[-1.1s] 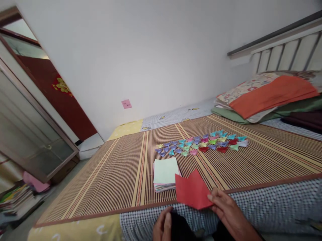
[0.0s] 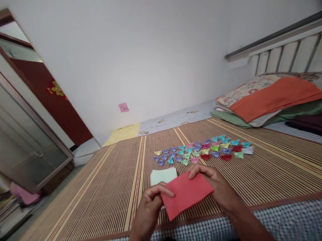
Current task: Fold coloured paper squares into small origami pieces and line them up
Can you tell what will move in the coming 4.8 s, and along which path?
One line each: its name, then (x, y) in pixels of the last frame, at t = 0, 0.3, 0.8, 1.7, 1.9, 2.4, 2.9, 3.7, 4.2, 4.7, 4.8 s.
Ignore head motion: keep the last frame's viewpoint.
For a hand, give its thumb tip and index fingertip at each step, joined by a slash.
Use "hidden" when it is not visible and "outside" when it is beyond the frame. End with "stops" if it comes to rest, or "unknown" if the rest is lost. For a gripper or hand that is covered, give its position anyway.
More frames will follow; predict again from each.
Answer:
red paper square: (187, 193) (181, 174) (174, 153) (169, 154) (168, 153) (166, 156) (156, 154) (155, 153) (154, 150) (156, 148) (156, 149)
left hand: (168, 193)/(169, 196) (171, 167)/(170, 166) (174, 157)/(172, 161) (168, 159)/(168, 156) (165, 159)/(166, 155) (165, 155)/(166, 156) (153, 156)/(152, 156) (156, 155)/(157, 157) (157, 155)/(158, 156) (162, 155)/(162, 157) (162, 155)/(162, 158)
right hand: (193, 174)/(193, 180) (185, 157)/(185, 164) (187, 151)/(180, 153) (176, 155)/(172, 154) (175, 155)/(172, 156) (172, 158)/(169, 159) (173, 154)/(170, 152) (173, 161)/(164, 153) (168, 160)/(165, 161) (169, 155)/(170, 160) (169, 155)/(171, 160)

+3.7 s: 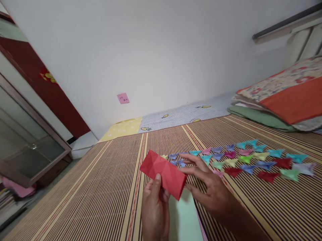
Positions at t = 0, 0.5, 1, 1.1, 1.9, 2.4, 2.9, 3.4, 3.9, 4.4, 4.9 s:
red paper square: (164, 174) (162, 169) (166, 166) (166, 167) (163, 166) (185, 169) (188, 170) (172, 175) (170, 174) (175, 171) (171, 169)
left hand: (164, 172)/(164, 173) (165, 173)/(165, 172) (174, 174)/(173, 175) (174, 174)/(173, 175) (163, 177)/(160, 177) (176, 175)/(175, 170) (172, 173)/(187, 175) (165, 173)/(151, 162) (171, 174)/(171, 172) (180, 176)/(180, 174) (171, 173)/(170, 178)
right hand: (189, 181)/(176, 168) (182, 179)/(178, 181) (184, 172)/(186, 182) (184, 171)/(186, 181) (188, 170)/(190, 171) (189, 170)/(189, 177) (191, 172)/(187, 174) (192, 174)/(182, 157) (181, 184)/(179, 189) (186, 173)/(189, 179) (189, 173)/(187, 169)

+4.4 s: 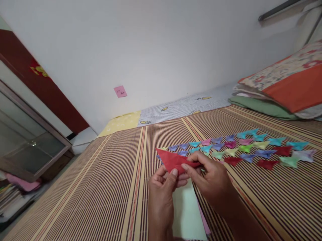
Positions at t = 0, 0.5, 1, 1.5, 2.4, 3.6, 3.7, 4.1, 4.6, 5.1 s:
red paper square: (175, 161) (171, 160) (175, 168) (184, 173) (178, 168) (174, 175) (172, 176) (176, 171) (180, 174) (189, 186)
left hand: (180, 166)/(179, 164) (170, 164)/(169, 168) (167, 164)/(167, 175) (175, 166)/(177, 177) (175, 166)/(168, 156) (170, 171)/(170, 157) (168, 171)/(169, 160) (170, 175)/(172, 159) (177, 169)/(179, 166) (186, 177)/(192, 181)
right hand: (185, 163)/(188, 168) (189, 163)/(187, 159) (189, 162)/(192, 176) (186, 163)/(184, 167) (182, 162)/(180, 170) (183, 167)/(170, 163) (183, 167)/(170, 165) (180, 161)/(177, 161) (181, 162)/(183, 167) (181, 169)/(181, 173)

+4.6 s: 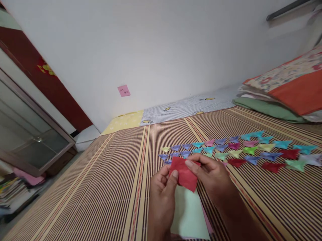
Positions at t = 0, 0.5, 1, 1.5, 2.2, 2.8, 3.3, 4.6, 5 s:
red paper square: (184, 173) (193, 185) (192, 180) (190, 181) (175, 176) (175, 179) (175, 180) (179, 171) (179, 173)
left hand: (181, 168)/(183, 165) (190, 176)/(196, 181) (194, 177)/(192, 183) (181, 173)/(187, 172) (164, 163)/(180, 167) (161, 161)/(180, 168) (162, 161)/(181, 171) (173, 172)/(176, 164) (177, 172)/(178, 166)
right hand: (185, 161)/(186, 167) (185, 168)/(184, 173) (188, 159)/(195, 173) (185, 163)/(191, 174) (184, 173)/(180, 171) (180, 184)/(176, 177) (180, 183)/(174, 177) (187, 171)/(182, 170) (182, 167)/(187, 175)

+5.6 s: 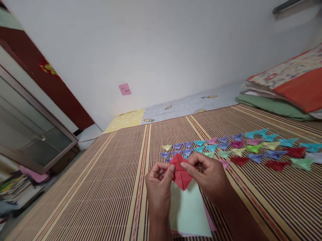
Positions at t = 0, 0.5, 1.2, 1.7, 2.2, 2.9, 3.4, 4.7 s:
red paper square: (181, 171) (180, 172) (180, 177) (178, 173) (186, 171) (188, 184) (184, 181) (187, 155)
left hand: (175, 164)/(172, 171) (176, 163)/(168, 162) (178, 164)/(179, 170) (172, 163)/(172, 168) (187, 167)/(182, 172) (182, 167)/(181, 174) (177, 166)/(176, 174) (173, 163)/(171, 157)
right hand: (183, 162)/(191, 171) (183, 162)/(191, 171) (182, 166)/(190, 174) (188, 160)/(189, 159) (187, 161)/(190, 168) (184, 171)/(192, 178) (194, 160)/(198, 170) (197, 154)/(201, 156)

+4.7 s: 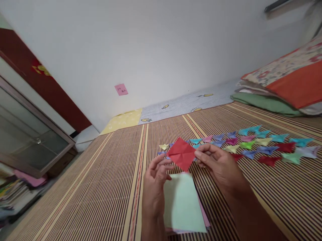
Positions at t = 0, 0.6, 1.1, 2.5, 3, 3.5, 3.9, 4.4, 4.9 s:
red paper square: (182, 154) (166, 156) (176, 167) (173, 166) (171, 165) (173, 165) (176, 161) (175, 162) (176, 164)
left hand: (169, 163)/(167, 156) (170, 162)/(167, 160) (178, 170)/(177, 164) (169, 162)/(171, 159) (171, 162)/(169, 156) (171, 166)/(171, 157) (177, 163)/(173, 155) (174, 162)/(173, 160) (174, 162)/(172, 162)
right hand: (192, 153)/(196, 154) (175, 164)/(176, 158) (178, 167)/(178, 169) (179, 168)/(179, 175) (178, 165)/(178, 171) (180, 160)/(179, 168) (181, 159)/(183, 169) (178, 163)/(180, 172) (178, 164)/(181, 172)

